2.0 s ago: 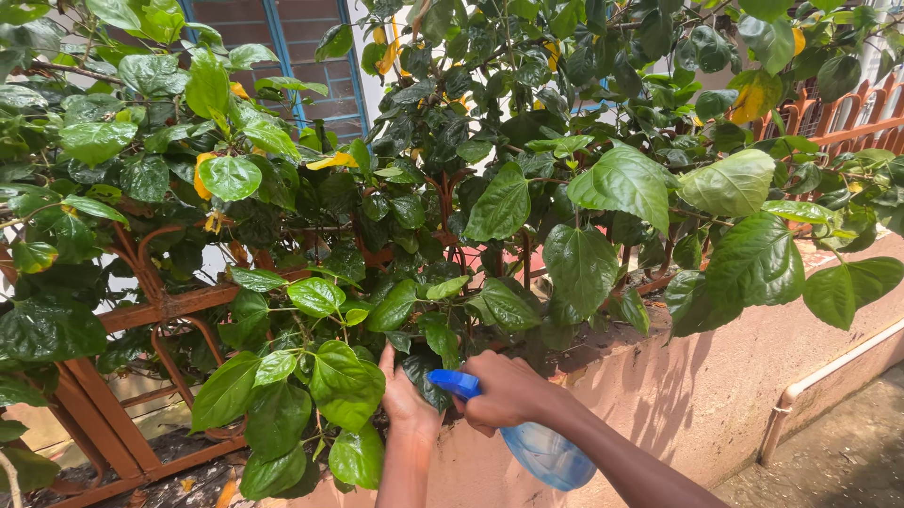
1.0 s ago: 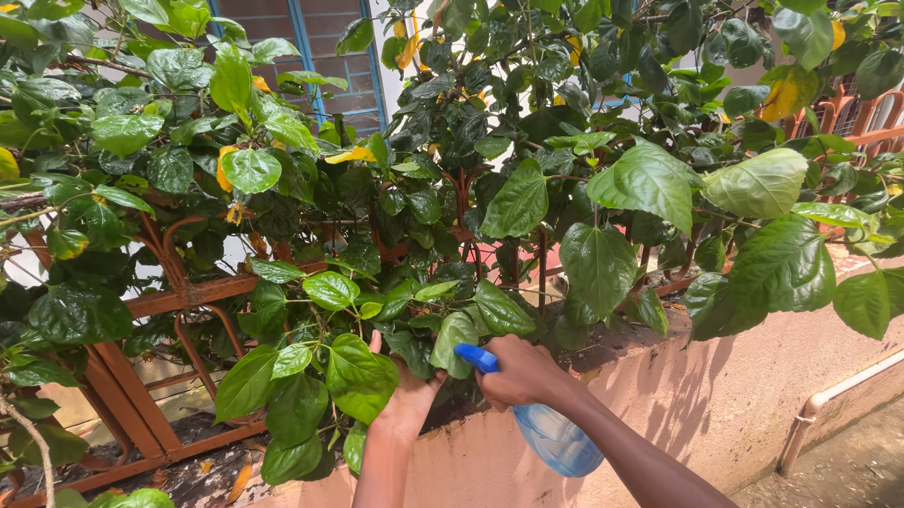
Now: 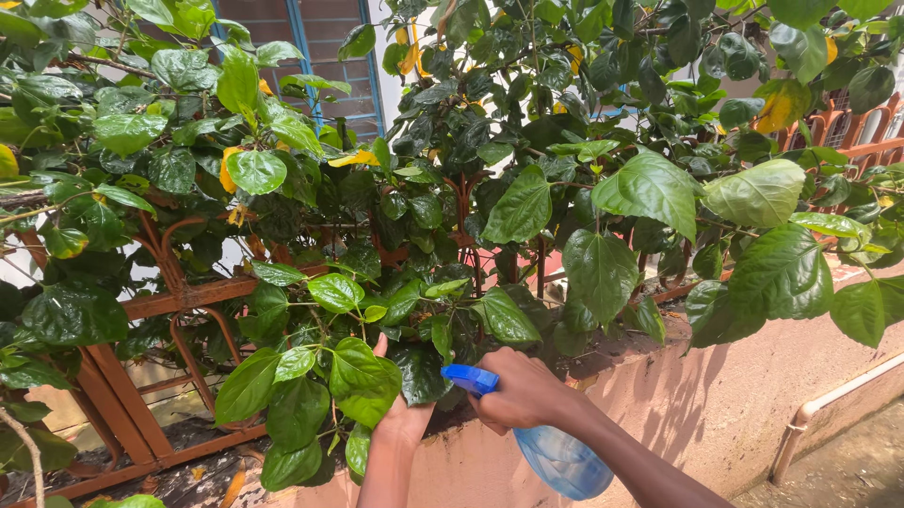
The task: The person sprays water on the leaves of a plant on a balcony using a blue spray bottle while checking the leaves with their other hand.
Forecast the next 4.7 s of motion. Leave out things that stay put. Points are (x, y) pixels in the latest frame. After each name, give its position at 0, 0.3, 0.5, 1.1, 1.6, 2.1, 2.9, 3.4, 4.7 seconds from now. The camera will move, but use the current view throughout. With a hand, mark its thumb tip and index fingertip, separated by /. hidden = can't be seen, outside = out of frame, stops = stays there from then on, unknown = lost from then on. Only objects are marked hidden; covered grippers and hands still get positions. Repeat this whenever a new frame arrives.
blue spray bottle: (545, 440) (557, 447) (563, 447) (566, 454) (557, 440) (551, 427) (561, 420) (560, 415) (608, 389)
left hand: (381, 335)/(410, 323) (383, 340)/(411, 325) (410, 353)/(427, 339) (442, 344)/(426, 340) (418, 343)/(417, 337) (389, 365)/(377, 368) (433, 372)/(430, 395) (455, 327)/(430, 291) (494, 321)/(493, 303)
right hand: (485, 411)/(504, 427) (501, 425)/(510, 432) (506, 415)/(518, 427) (513, 427)/(523, 435) (506, 403)/(505, 410) (499, 389)/(502, 398) (502, 373)/(508, 390) (504, 367)/(513, 382) (565, 344)/(561, 349)

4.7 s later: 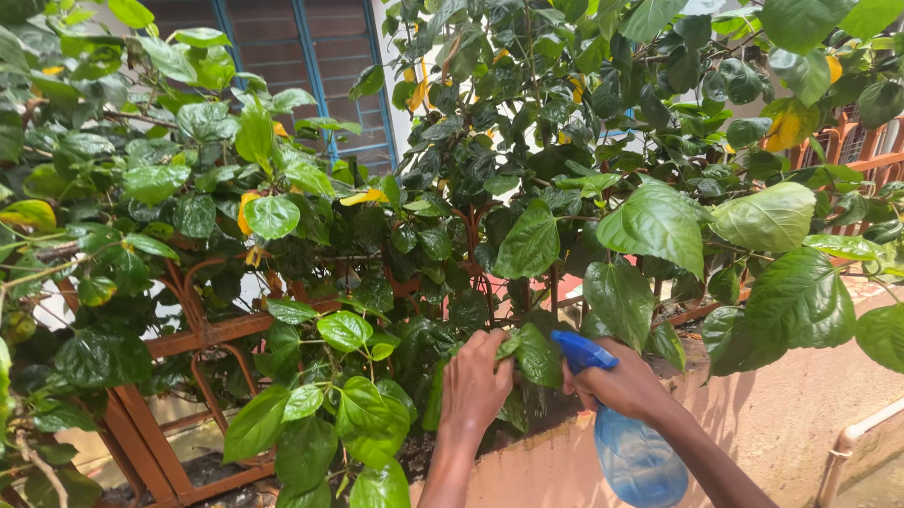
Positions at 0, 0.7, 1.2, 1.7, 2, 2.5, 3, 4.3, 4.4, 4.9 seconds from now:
blue spray bottle: (626, 428) (589, 435) (585, 430) (593, 410) (601, 419) (601, 436) (591, 425) (524, 346) (510, 341) (505, 368)
left hand: (506, 358)/(503, 339) (440, 327)/(446, 359) (430, 331)/(440, 354) (410, 320)/(412, 322) (395, 325)/(397, 326) (395, 325)/(397, 327) (427, 347)/(422, 350) (529, 404)/(501, 324) (518, 393)/(497, 316) (511, 401)/(503, 338)
right hand: (579, 381)/(575, 386) (544, 396)/(533, 393) (542, 392)/(531, 388) (546, 370)/(541, 367) (549, 372)/(549, 376) (551, 392)/(550, 395) (544, 390)/(539, 391) (500, 293)/(479, 285) (480, 288)/(460, 273) (466, 338)/(455, 305)

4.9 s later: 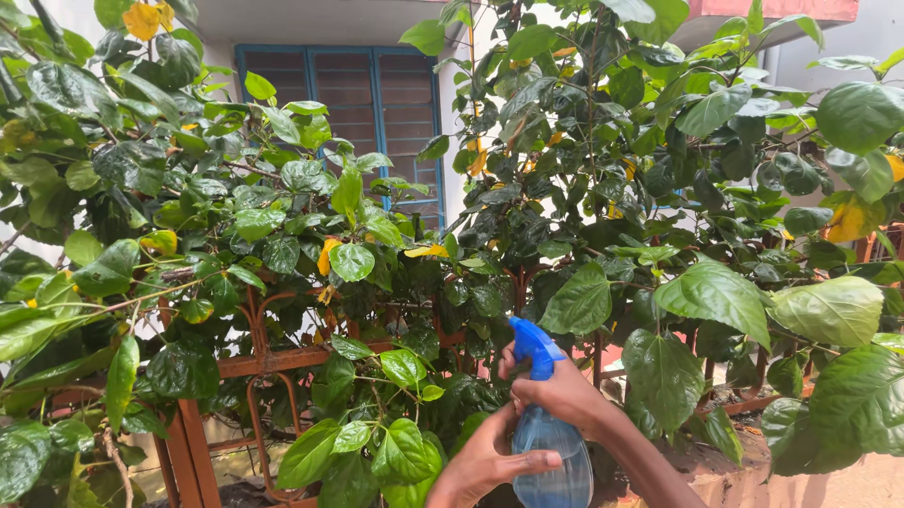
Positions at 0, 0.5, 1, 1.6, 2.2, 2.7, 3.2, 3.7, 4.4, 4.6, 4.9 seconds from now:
blue spray bottle: (548, 428) (575, 438) (580, 443) (585, 439) (555, 440) (516, 459) (522, 469) (507, 474) (502, 493) stops
left hand: (553, 462)/(546, 397) (501, 404)/(496, 385) (474, 390)/(469, 387) (462, 391)/(461, 391) (384, 393)/(374, 380) (355, 402)/(353, 393) (334, 420)/(336, 410) (321, 441)/(328, 433) (315, 460)/(323, 446) (319, 460)/(325, 447) (324, 463)/(329, 449)
right hand: (512, 391)/(504, 358) (533, 399)/(536, 386) (541, 399)/(544, 393) (554, 389)/(552, 384) (496, 408)/(492, 396) (455, 428)/(452, 419) (465, 437)/(459, 421) (455, 448)/(451, 437) (446, 472)/(440, 460) stops

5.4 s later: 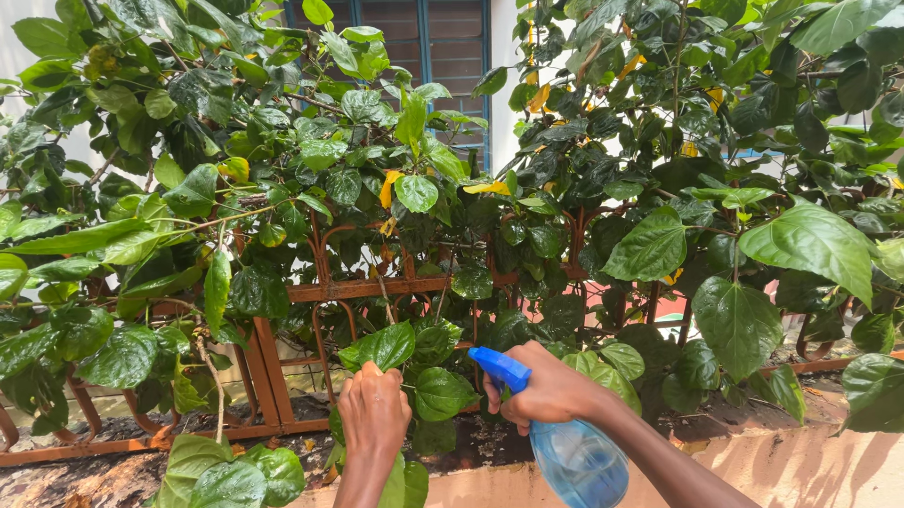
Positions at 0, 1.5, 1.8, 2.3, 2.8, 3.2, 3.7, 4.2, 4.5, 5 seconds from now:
blue spray bottle: (564, 437) (562, 454) (569, 460) (577, 463) (572, 476) (563, 475) (575, 486) (565, 487) (570, 456) (558, 423)
left hand: (394, 391)/(394, 377) (394, 393)/(395, 376) (394, 394)/(389, 385) (396, 389)/(391, 382) (394, 388)/(390, 382) (397, 395)/(391, 384) (396, 395)/(393, 382) (395, 393)/(393, 383) (390, 392)/(386, 383) (378, 397)/(375, 384)
right hand: (511, 415)/(504, 407) (515, 445)/(507, 438) (523, 447)/(516, 442) (528, 443)/(521, 432) (526, 463)/(513, 455) (514, 459)/(503, 453) (531, 476)/(521, 468) (520, 478)/(519, 473) (518, 438)/(512, 433) (508, 397)/(500, 387)

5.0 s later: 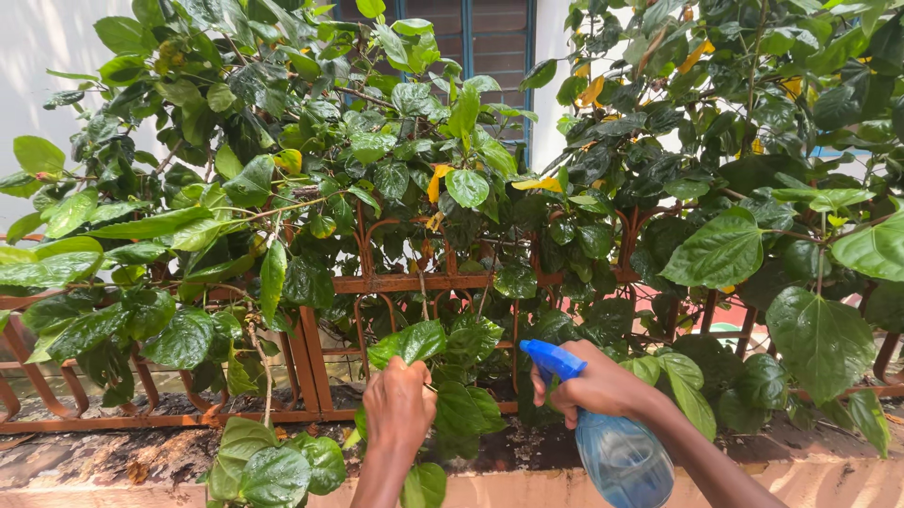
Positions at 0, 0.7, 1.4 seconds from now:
blue spray bottle: (610, 435) (579, 365) (550, 313)
left hand: (420, 393)/(418, 380) (522, 322)/(506, 300) (572, 271)/(539, 199)
right hand: (556, 404)/(549, 393) (542, 318)/(534, 313) (520, 239)/(523, 226)

